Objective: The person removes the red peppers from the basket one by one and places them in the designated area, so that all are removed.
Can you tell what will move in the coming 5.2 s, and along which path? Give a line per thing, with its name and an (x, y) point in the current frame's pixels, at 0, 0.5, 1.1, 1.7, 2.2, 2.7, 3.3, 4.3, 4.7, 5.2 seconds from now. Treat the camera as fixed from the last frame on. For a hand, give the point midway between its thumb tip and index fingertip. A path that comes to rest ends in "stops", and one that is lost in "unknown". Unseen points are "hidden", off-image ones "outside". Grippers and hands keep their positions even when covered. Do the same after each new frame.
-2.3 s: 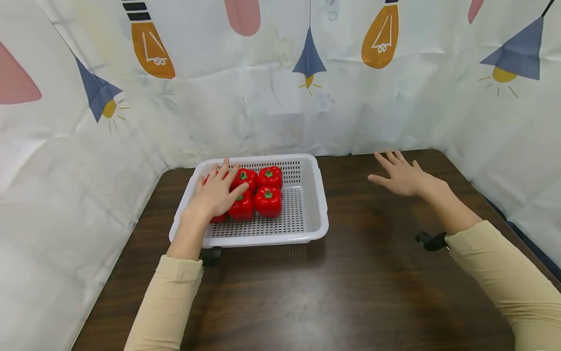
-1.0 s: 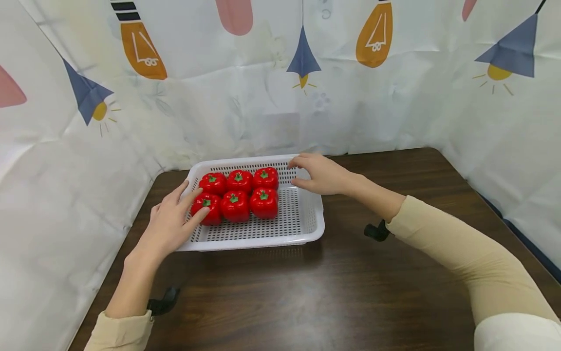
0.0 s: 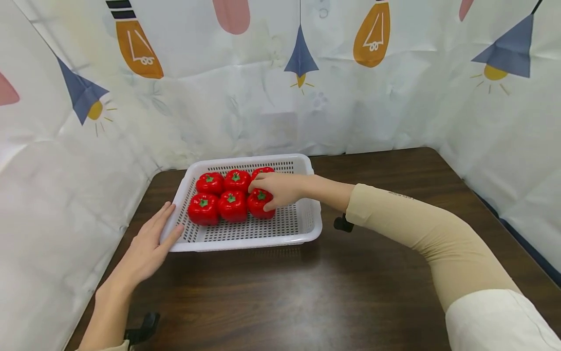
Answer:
red bell pepper: (260, 203) (260, 204) (264, 207) (270, 209) (283, 198) (302, 182) (321, 171) (343, 169) (342, 175) (335, 180)
right hand: (248, 203) (245, 209) (249, 214) (254, 214) (269, 202) (288, 184) (309, 173) (331, 170) (331, 175) (324, 180)

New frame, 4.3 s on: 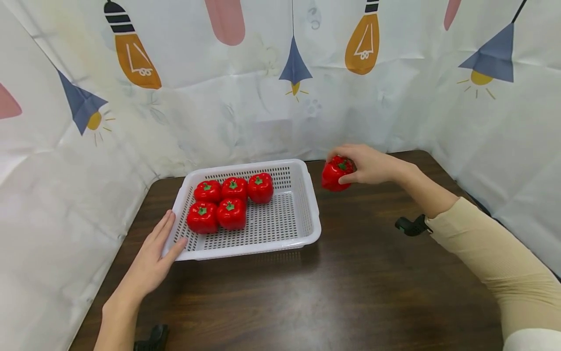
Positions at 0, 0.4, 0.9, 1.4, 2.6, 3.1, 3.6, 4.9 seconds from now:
red bell pepper: (337, 174) (338, 179) (331, 184) (325, 185) stops
right hand: (327, 174) (327, 179) (320, 184) (314, 185) (289, 164) (262, 171) (245, 180) (243, 199)

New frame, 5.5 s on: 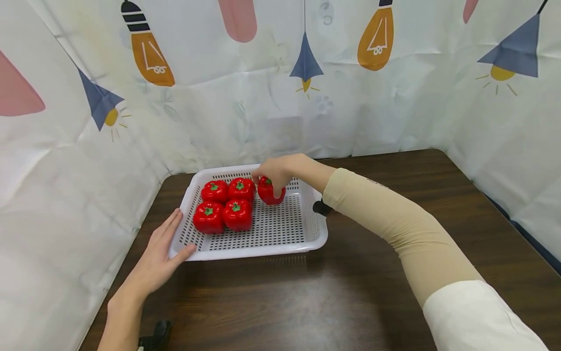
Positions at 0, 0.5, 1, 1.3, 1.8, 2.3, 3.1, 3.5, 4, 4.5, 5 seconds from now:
red bell pepper: (271, 190) (276, 184) (292, 177) (306, 169) (332, 160) (356, 160) (365, 175) (365, 180) (360, 180) stops
right hand: (256, 193) (263, 188) (282, 182) (297, 173) (324, 162) (350, 164) (359, 177) (359, 179) (354, 180) (352, 180) (349, 172)

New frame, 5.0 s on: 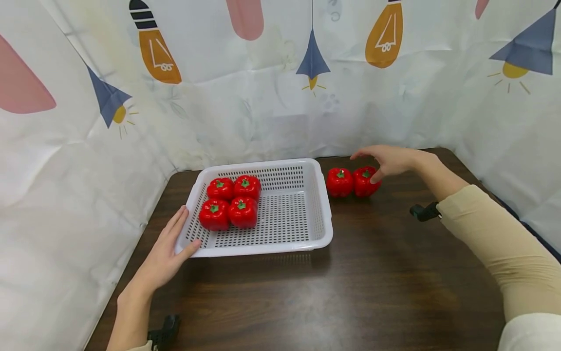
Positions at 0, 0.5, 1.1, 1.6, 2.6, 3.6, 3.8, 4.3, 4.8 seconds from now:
red bell pepper: (243, 213) (243, 213) (243, 213) (243, 213) (242, 214) (248, 219) (251, 220) (256, 212) (277, 198)
right hand: (354, 170) (316, 159) (257, 182) (234, 201) (227, 218) (233, 225) (235, 225) (243, 217) (265, 203)

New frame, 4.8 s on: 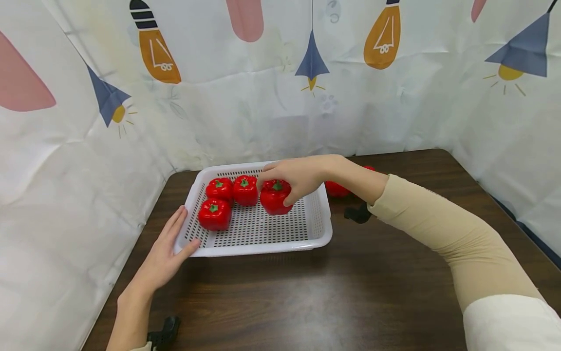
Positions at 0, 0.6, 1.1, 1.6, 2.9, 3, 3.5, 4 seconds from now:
red bell pepper: (276, 197) (314, 175) (352, 160) (380, 158) (394, 178) stops
right hand: (264, 202) (303, 177) (344, 158) (373, 157) (389, 180) (387, 180) (383, 178) (376, 166)

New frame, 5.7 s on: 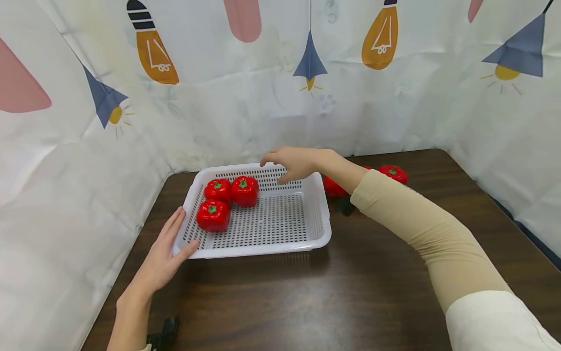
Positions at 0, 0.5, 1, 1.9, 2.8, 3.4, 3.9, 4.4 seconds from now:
red bell pepper: (245, 191) (245, 191) (244, 191) (244, 192) (260, 185) (282, 172) (317, 168) (345, 179)
right hand: (261, 176) (242, 185) (232, 187) (227, 192) (242, 185) (269, 174) (307, 171) (335, 181)

